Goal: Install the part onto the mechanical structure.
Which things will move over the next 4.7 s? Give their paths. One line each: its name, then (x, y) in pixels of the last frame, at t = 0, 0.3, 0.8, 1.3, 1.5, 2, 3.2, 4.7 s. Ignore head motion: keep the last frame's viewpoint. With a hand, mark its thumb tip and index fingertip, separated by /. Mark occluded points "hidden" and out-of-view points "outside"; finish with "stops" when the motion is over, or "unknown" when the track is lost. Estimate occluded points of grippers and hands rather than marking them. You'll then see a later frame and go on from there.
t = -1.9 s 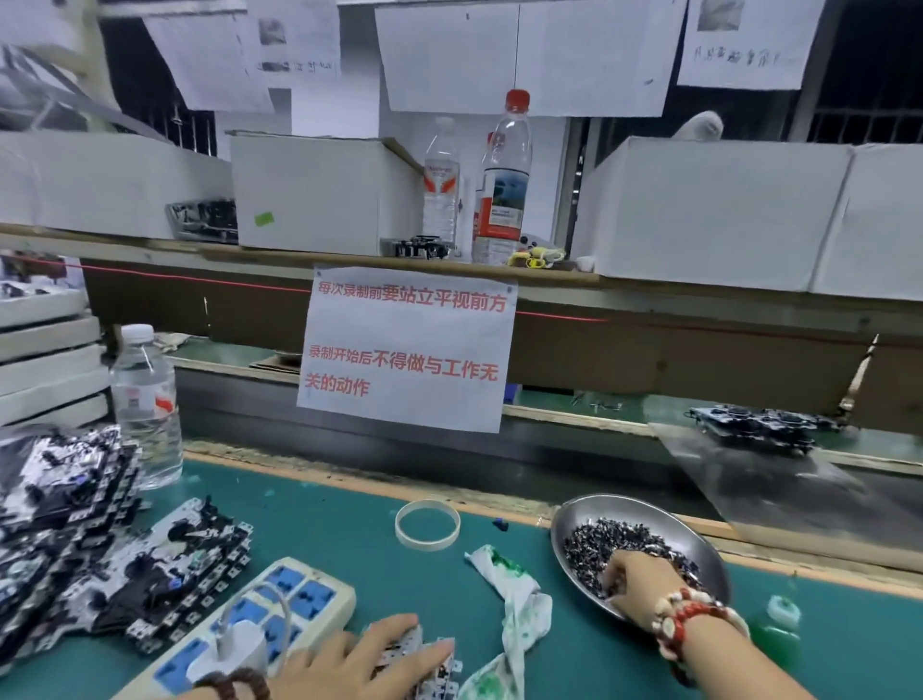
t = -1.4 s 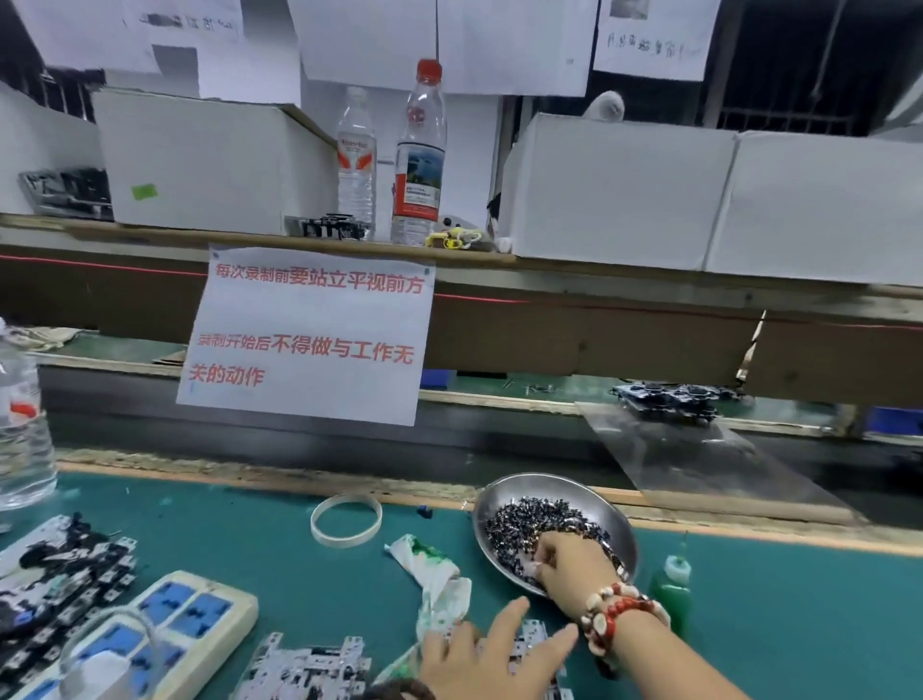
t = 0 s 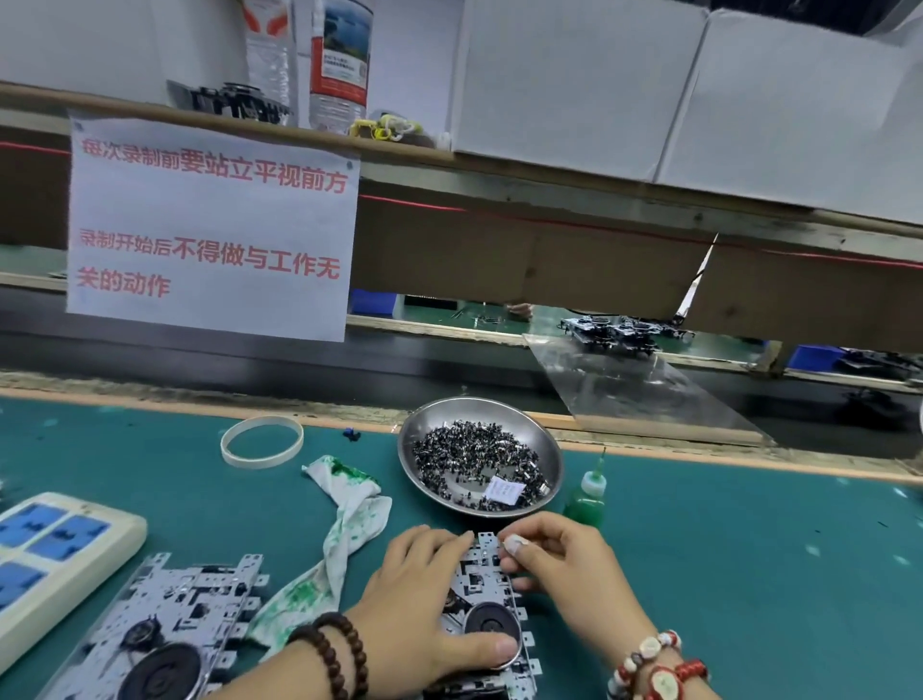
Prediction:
left hand: (513, 633)/(472, 514) (487, 523)/(484, 500) (496, 530)/(495, 539) (507, 543)/(498, 548) (499, 543)/(496, 550) (499, 538)/(495, 548) (507, 546)/(506, 539) (492, 533)/(490, 546)
right hand: (503, 541)/(495, 546) (499, 540)/(495, 546) (499, 548)/(496, 543) (506, 545)/(496, 539) (502, 546)/(488, 541) (493, 552)/(491, 545) (498, 542)/(497, 533) (492, 557)/(492, 555)

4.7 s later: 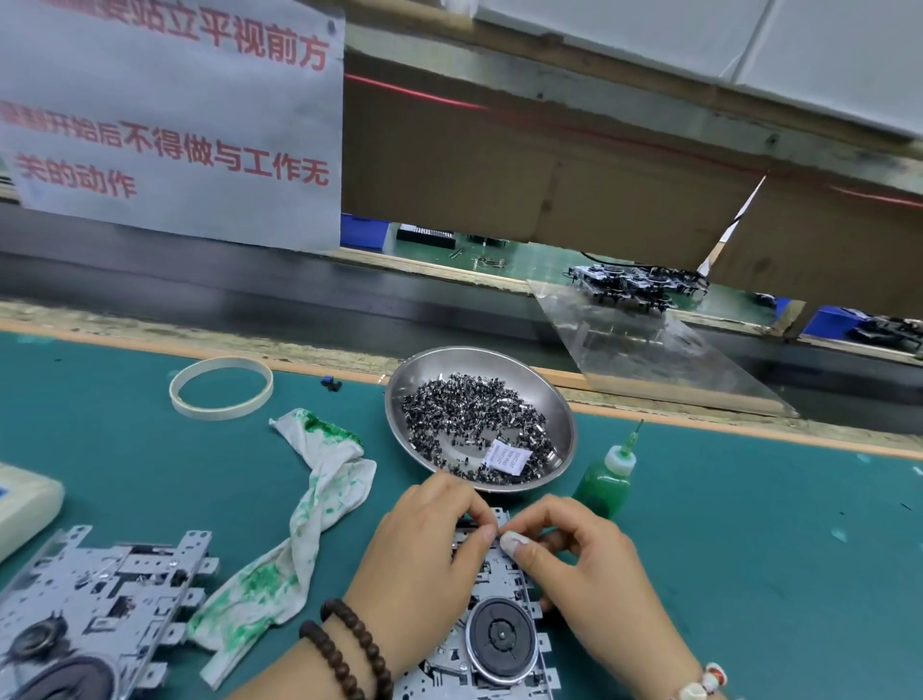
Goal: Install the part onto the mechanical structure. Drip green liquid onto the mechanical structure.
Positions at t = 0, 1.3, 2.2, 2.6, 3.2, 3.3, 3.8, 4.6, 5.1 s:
metal cassette mechanism with black flywheel: (479, 621) (479, 621) (479, 621) (471, 640) (477, 624) stops
green squeeze bottle with nozzle: (604, 486) (604, 486) (604, 486) (602, 479) (618, 494) (611, 499) stops
left hand: (498, 515)/(496, 532) (496, 530)/(525, 546) (454, 497)/(462, 500) (471, 524)/(466, 544) (469, 517)/(464, 545) stops
right hand: (496, 541)/(497, 542) (501, 542)/(500, 522) (574, 500)/(625, 452) (623, 469)/(607, 458) (615, 485)/(598, 477) (607, 490)/(593, 484) (606, 485)/(601, 480) (602, 489)/(599, 481) (597, 489)/(595, 484)

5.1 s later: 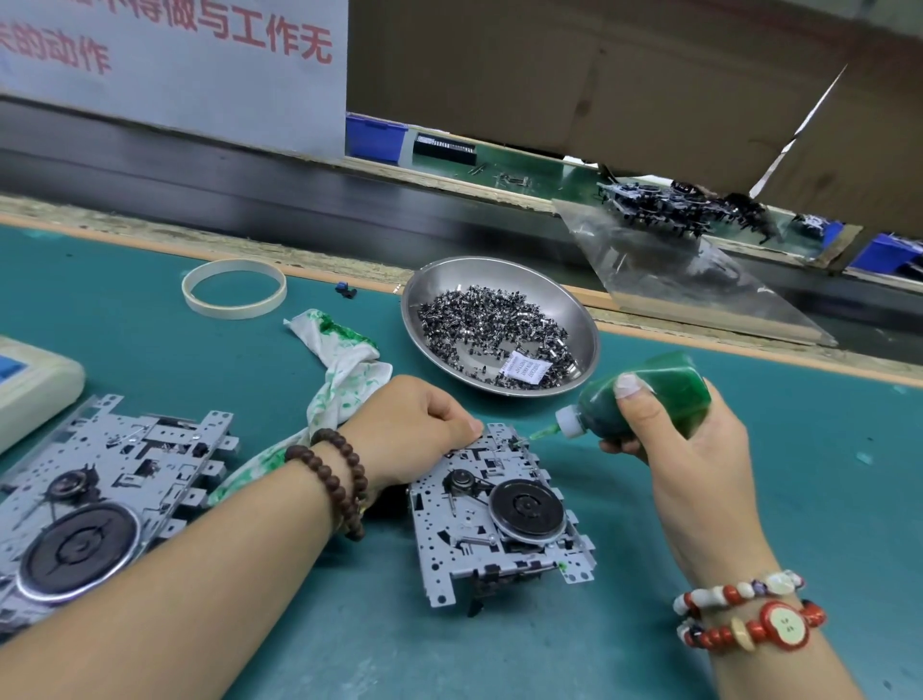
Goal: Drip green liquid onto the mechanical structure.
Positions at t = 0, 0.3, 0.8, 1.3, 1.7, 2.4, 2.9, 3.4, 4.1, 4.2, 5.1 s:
green squeeze bottle with nozzle: (640, 398) (642, 398) (645, 398) (640, 400) (659, 395) (584, 420) (571, 427) (567, 430) (572, 428) (578, 424) (569, 431)
right hand: (625, 386)/(621, 384) (628, 385)/(624, 385) (631, 383)/(625, 384) (624, 384)/(619, 385) (651, 380)/(643, 378) (552, 399)/(545, 413) (547, 417)/(532, 421) (527, 412)/(531, 420) (548, 415)/(537, 421) (557, 408)/(546, 418) (543, 419)/(538, 419)

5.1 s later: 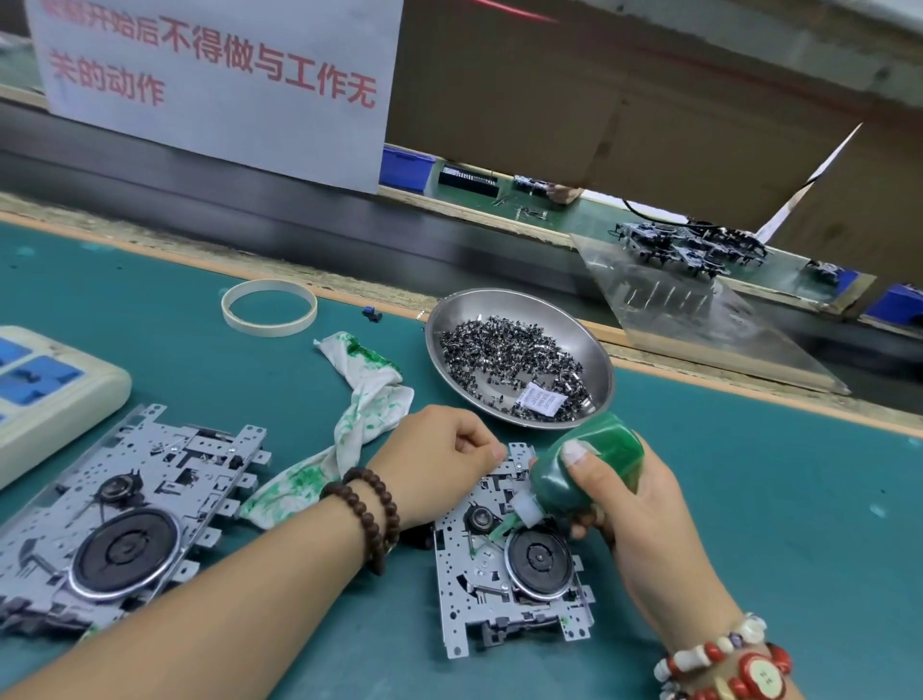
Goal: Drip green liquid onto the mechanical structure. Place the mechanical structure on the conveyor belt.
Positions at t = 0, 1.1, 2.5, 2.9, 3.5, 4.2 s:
metal cassette mechanism with black flywheel: (508, 551) (480, 502) (669, 335) (660, 321) (661, 263) (661, 263)
metal cassette mechanism with black flywheel: (125, 520) (125, 520) hidden hidden hidden (148, 531)
green squeeze bottle with nozzle: (584, 466) (623, 487) hidden hidden hidden (640, 465)
left hand: (507, 438)/(501, 458) (492, 432)/(490, 430) (655, 330)/(653, 316) (644, 309)/(639, 289) (669, 293)/(665, 249) (260, 487)/(259, 356)
right hand: (560, 454)/(554, 453) (570, 502)/(609, 449) (717, 317)/(709, 341) (712, 319)/(704, 333) (687, 292)/(672, 275) (304, 441)/(285, 384)

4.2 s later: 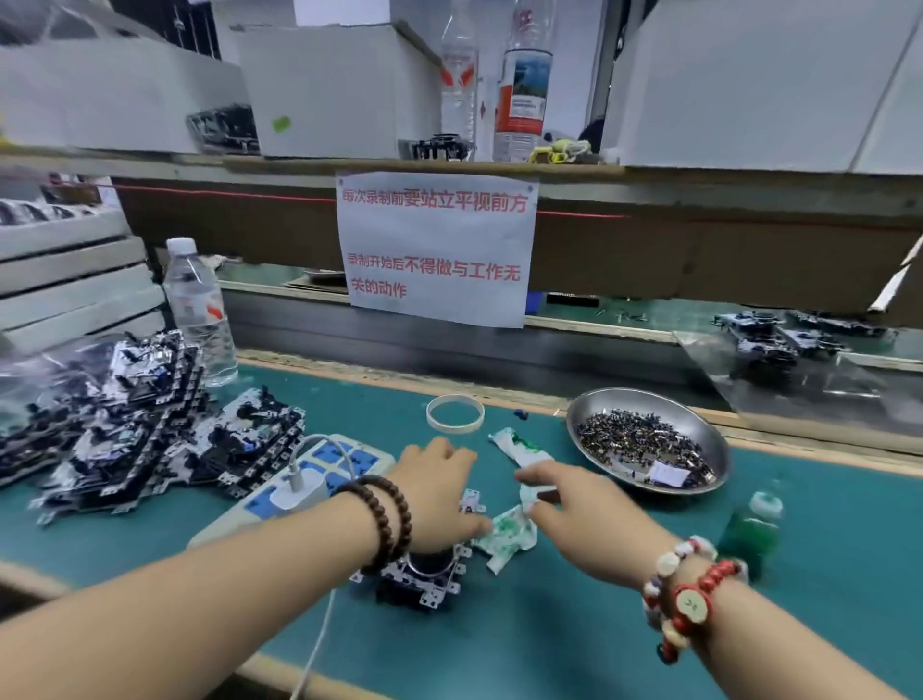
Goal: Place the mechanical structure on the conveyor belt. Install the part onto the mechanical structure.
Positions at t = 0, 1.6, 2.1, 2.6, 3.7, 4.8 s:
metal cassette mechanism with black flywheel: (425, 551) hidden (627, 553) (604, 549) stops

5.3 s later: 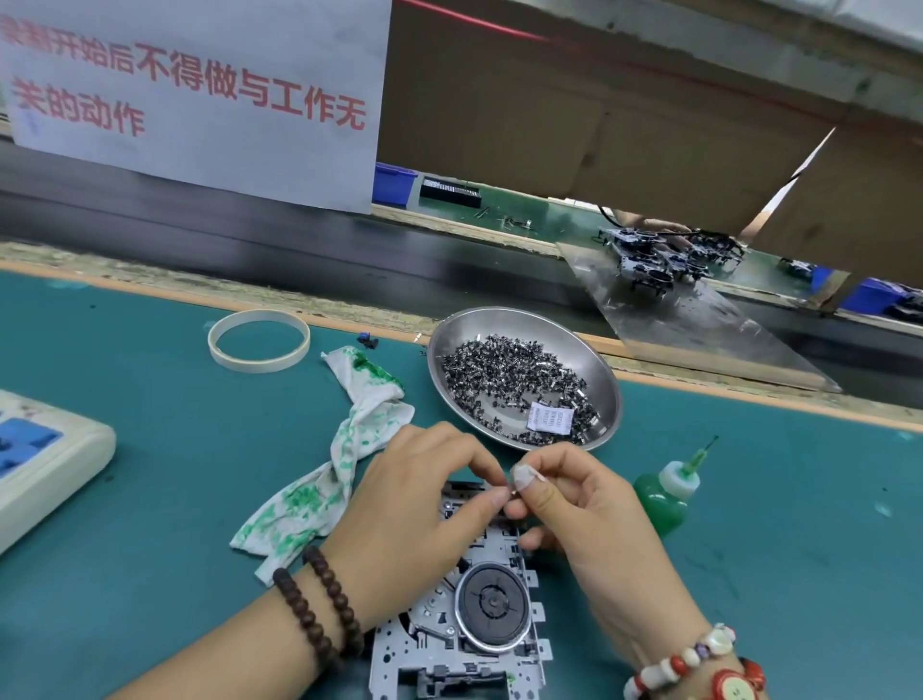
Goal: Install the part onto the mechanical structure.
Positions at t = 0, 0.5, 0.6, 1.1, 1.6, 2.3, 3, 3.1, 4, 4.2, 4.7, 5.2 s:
metal cassette mechanism with black flywheel: (461, 592) (461, 592) (461, 592) (461, 592) (461, 592) (461, 592) (461, 592) (461, 592) (461, 592) (461, 592) (461, 592) (490, 608)
green squeeze bottle with nozzle: (663, 499) (663, 499) (663, 499) (663, 499) (663, 499) (663, 499) (663, 499) (663, 499) (663, 499) (663, 499) (663, 499) (638, 498)
tiny black and metal part: (512, 489) (506, 484) (500, 479) (499, 482) (499, 492) (497, 492) (498, 501) (499, 501) (506, 504) (505, 507) hidden hidden
left hand: (517, 488)/(513, 489) (500, 480)/(499, 494) (494, 474)/(493, 491) (495, 474)/(494, 488) (498, 482)/(497, 494) (498, 484)/(496, 499) (498, 492)/(495, 501) (498, 490)/(497, 502) (510, 503)/(522, 515) (510, 513)/(515, 524) (457, 451)/(468, 441) (475, 494)/(475, 508)
right hand: (508, 473)/(512, 480) (504, 474)/(508, 479) (498, 482)/(499, 474) (496, 487)/(501, 488) (496, 493)/(507, 511) (496, 492)/(499, 505) (495, 506)/(496, 502) (496, 505)/(497, 502) (503, 502)/(502, 488) (500, 500)/(501, 486) (672, 504)/(703, 499) (616, 498)/(598, 461)

